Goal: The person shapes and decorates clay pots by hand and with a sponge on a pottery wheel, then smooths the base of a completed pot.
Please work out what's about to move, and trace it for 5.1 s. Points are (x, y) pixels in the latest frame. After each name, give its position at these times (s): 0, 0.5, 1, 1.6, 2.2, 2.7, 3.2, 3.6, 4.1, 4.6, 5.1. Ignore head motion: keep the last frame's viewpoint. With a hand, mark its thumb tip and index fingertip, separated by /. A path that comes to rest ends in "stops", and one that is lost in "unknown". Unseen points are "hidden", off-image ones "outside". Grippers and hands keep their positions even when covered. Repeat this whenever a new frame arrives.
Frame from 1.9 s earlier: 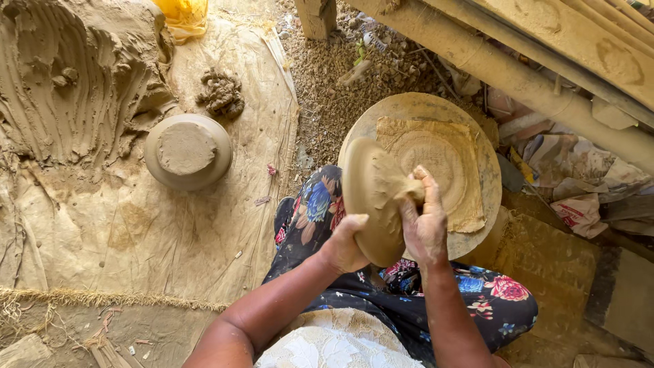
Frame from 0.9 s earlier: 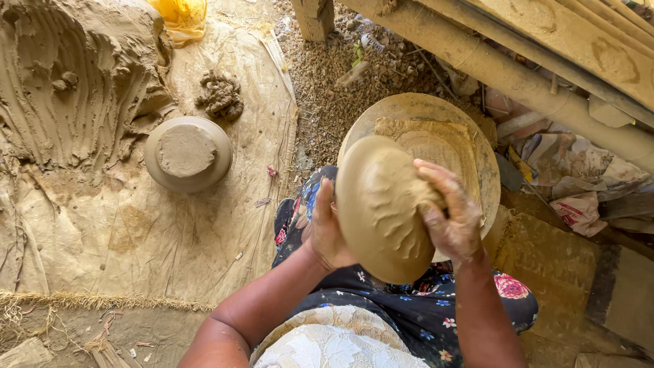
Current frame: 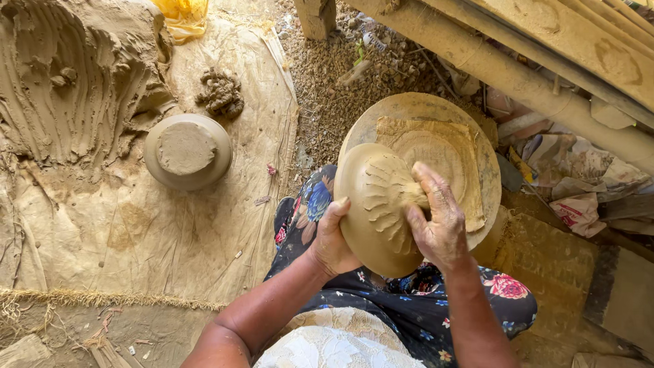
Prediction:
clay pot lid with knob: (380, 210) (398, 200) (381, 199) (387, 197) (405, 209) (407, 220) (402, 229) (399, 241) (394, 241) (390, 238) (388, 239)
left hand: (344, 195)/(390, 189) (361, 229)/(409, 220) (382, 226)/(406, 221) (374, 222)/(407, 214) (345, 197)/(413, 200) (348, 191)/(409, 199) (338, 196)/(407, 203) (339, 186)/(400, 197) (332, 191)/(393, 201) (330, 195)/(390, 205) (325, 201)/(384, 210)
right hand: (406, 202)/(418, 171) (439, 189)/(439, 161) (406, 199)/(425, 167) (421, 189)/(426, 166) (446, 221)/(478, 180) (441, 229)/(485, 182) (434, 238)/(466, 191) (424, 255)/(450, 198) (422, 251)/(450, 198) (416, 249)/(445, 198) (415, 242)/(431, 203)

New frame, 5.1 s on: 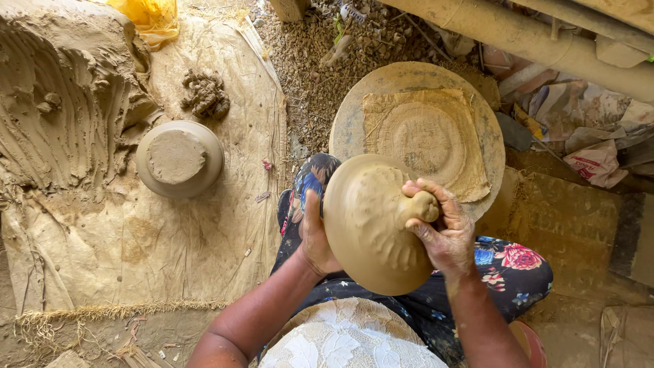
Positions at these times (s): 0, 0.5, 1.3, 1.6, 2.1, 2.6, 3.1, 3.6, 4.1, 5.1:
clay pot lid with knob: (380, 223) (379, 239) (369, 214) (372, 229) (370, 223) (365, 214) stops
left hand: (311, 192)/(375, 192) (319, 189)/(373, 193) (306, 206)/(366, 196) (303, 190)/(371, 192) (305, 199)/(367, 197) (317, 210)/(363, 206) (313, 209)/(360, 202) (297, 207)/(362, 197) (300, 207)/(362, 196) (304, 210)/(360, 199)
right hand: (408, 223)/(422, 180) (407, 249)/(409, 207) (402, 225)/(412, 187) (402, 244)/(400, 195) (420, 236)/(398, 203) (416, 220)/(399, 204) (413, 224)/(394, 208) (401, 224)/(409, 192) (392, 227)/(398, 186) (393, 233)/(395, 193)

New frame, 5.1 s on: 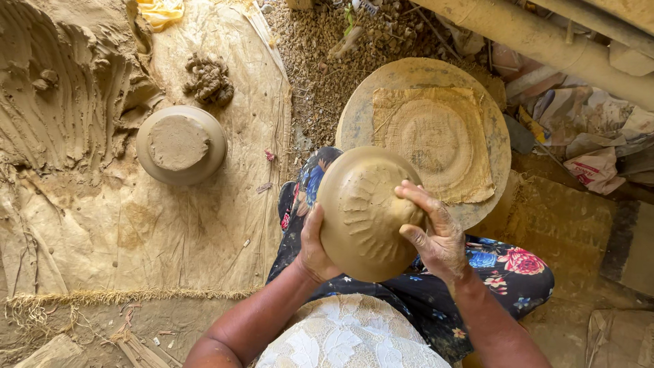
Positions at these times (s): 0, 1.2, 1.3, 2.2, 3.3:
clay pot lid with knob: (371, 214) (377, 224) (378, 230) (383, 227) (388, 231)
left hand: (311, 206)/(366, 197) (325, 206)/(369, 205) (325, 205)/(370, 205) (333, 204)/(374, 206) (331, 206)/(374, 206)
right hand: (401, 232)/(404, 192) (415, 229)/(407, 216) (422, 254)/(409, 220) (405, 259)/(405, 215) (436, 263)/(424, 210)

